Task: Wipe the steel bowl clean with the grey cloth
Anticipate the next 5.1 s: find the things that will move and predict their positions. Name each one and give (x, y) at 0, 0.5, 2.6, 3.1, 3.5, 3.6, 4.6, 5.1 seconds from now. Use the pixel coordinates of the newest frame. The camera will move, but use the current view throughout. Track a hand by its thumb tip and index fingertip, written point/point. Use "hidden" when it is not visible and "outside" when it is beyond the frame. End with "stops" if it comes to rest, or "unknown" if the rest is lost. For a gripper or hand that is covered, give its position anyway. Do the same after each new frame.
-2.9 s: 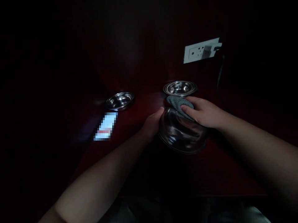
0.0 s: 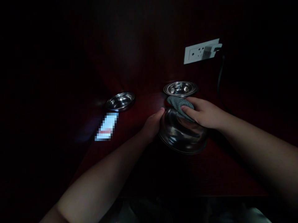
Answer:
grey cloth: (181, 106) (180, 106) (186, 104) (187, 102) stops
right hand: (180, 108)/(181, 110) (181, 108)/(182, 111) (183, 102)/(178, 107) stops

